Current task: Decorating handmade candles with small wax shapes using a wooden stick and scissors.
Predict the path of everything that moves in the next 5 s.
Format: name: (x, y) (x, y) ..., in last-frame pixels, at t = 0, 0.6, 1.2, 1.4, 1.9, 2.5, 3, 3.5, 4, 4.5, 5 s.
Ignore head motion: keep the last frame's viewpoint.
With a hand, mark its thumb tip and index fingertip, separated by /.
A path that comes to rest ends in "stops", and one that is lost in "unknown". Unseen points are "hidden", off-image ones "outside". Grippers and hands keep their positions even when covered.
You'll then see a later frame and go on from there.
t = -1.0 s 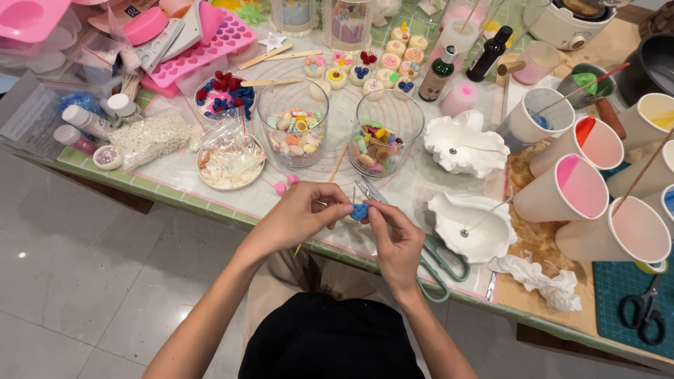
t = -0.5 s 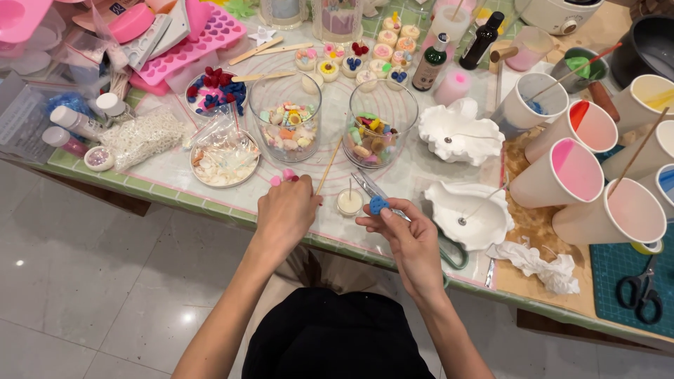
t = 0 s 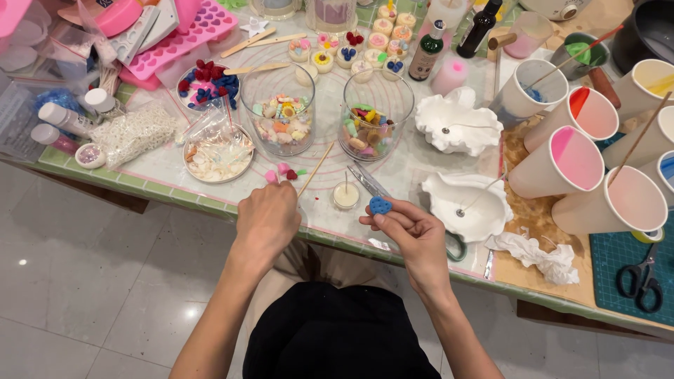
long thin wooden stick: (301, 191) (283, 168) (307, 267) (322, 275) (363, 284) (368, 270) (368, 264) (372, 256) (381, 252) (366, 277) (294, 188)
left hand: (287, 210)/(282, 205) (288, 213)/(291, 199) (361, 220)/(349, 217) (359, 222)/(354, 218) (367, 227)/(366, 221) (364, 227)/(372, 216) (367, 222)/(369, 214) (360, 223)/(371, 212) (374, 221)/(365, 216) (364, 227)/(370, 213) (321, 214)/(325, 208)

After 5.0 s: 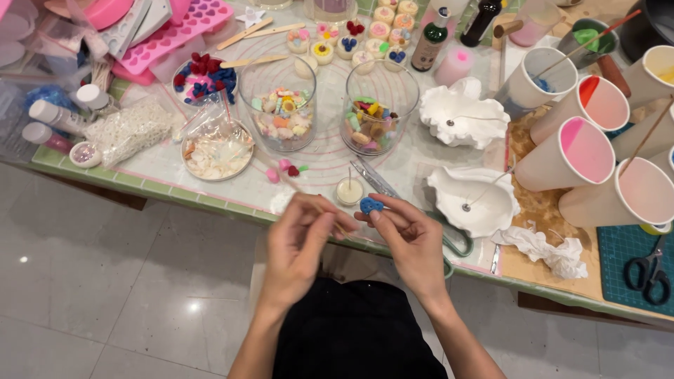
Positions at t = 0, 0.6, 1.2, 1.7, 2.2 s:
small blue wax shape: (371, 205) (308, 196) (303, 188) (390, 170) (382, 176)
long thin wooden stick: (296, 188) (233, 162) (270, 155) (290, 181) (304, 175)
left hand: (324, 214)/(328, 209) (269, 209)/(278, 204) (269, 206)/(274, 197) (280, 195)/(277, 182) (347, 181)/(345, 167)
right hand: (375, 218)/(371, 197) (313, 209)/(307, 190) (310, 202)/(305, 183) (389, 183)/(388, 156) (385, 189)/(380, 171)

